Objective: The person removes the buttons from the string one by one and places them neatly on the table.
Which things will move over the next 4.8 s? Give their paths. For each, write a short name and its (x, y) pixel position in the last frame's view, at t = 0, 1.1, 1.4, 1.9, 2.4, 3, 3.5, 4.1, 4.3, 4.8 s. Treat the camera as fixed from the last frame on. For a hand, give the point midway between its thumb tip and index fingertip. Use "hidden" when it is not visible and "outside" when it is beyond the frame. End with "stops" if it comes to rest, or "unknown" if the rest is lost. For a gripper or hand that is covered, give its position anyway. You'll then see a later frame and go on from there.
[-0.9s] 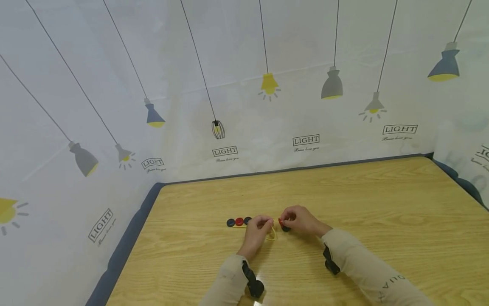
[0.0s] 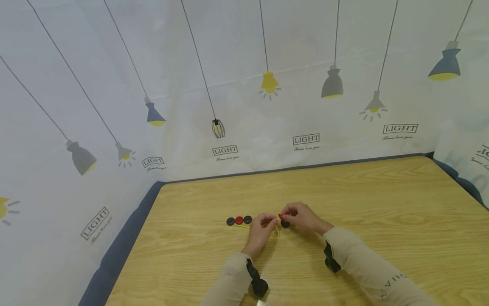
red button: (281, 218) (279, 218) (275, 217) (266, 219) (254, 220) (236, 220) (225, 224) (219, 227) (217, 225) (223, 222)
black button: (286, 224) (286, 224) (288, 223) (293, 222) stops
yellow string: (276, 233) (278, 232) (280, 220) (277, 218) (271, 220) (266, 220) (262, 222) stops
left hand: (276, 215) (280, 215) (276, 214) (267, 216) (256, 216) (237, 216) (227, 221) (221, 223) (220, 221) (227, 218)
right hand: (281, 213) (281, 214) (283, 213) (287, 213) (289, 214) (292, 215) stops

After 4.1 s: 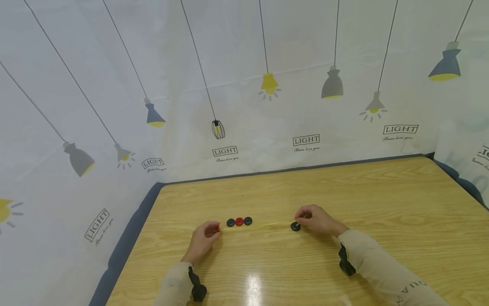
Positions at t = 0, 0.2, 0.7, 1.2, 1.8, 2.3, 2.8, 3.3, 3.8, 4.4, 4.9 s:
yellow string: (262, 225) (262, 226) (262, 226) (262, 226) (262, 226) (262, 226) (266, 226) (252, 227) stops
left hand: (221, 224) (220, 223) (227, 219) (227, 219) (226, 219) (226, 213) (259, 212) (284, 215) (290, 217) stops

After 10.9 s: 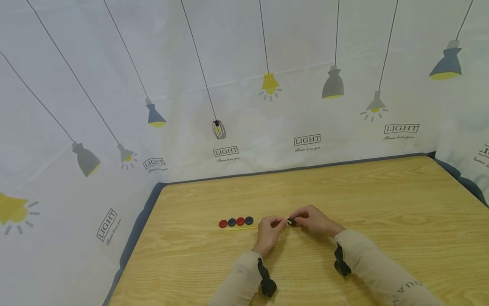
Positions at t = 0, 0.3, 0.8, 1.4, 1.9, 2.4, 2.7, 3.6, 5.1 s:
black button: (292, 222) (293, 223) (293, 222) (294, 223) (295, 223) (295, 221) (294, 217) (290, 215) (276, 220)
yellow string: (254, 227) (254, 227) (254, 227) (254, 226) (253, 227) (253, 226) (253, 227) (256, 227) (285, 218)
right hand: (291, 215) (290, 217) (291, 217) (292, 218) (292, 217) (294, 217) (293, 213) (290, 211) (300, 210)

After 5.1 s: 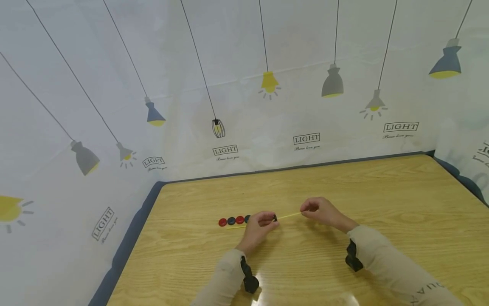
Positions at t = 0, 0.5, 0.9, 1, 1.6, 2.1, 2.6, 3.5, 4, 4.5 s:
black button: (275, 218) (262, 221) (250, 223) (248, 222) (230, 225) (220, 226) (211, 224) (213, 223) stops
yellow string: (284, 217) (278, 218) (275, 218) (274, 218) (270, 219) (269, 220) (273, 226) stops
left hand: (275, 215) (263, 218) (250, 219) (249, 220) (232, 222) (223, 222) (215, 220) (218, 219) (218, 218) (215, 214)
right hand: (299, 209) (302, 209) (303, 209) (303, 209) (305, 209) (308, 210) (309, 212) (309, 216) (310, 217) (313, 217)

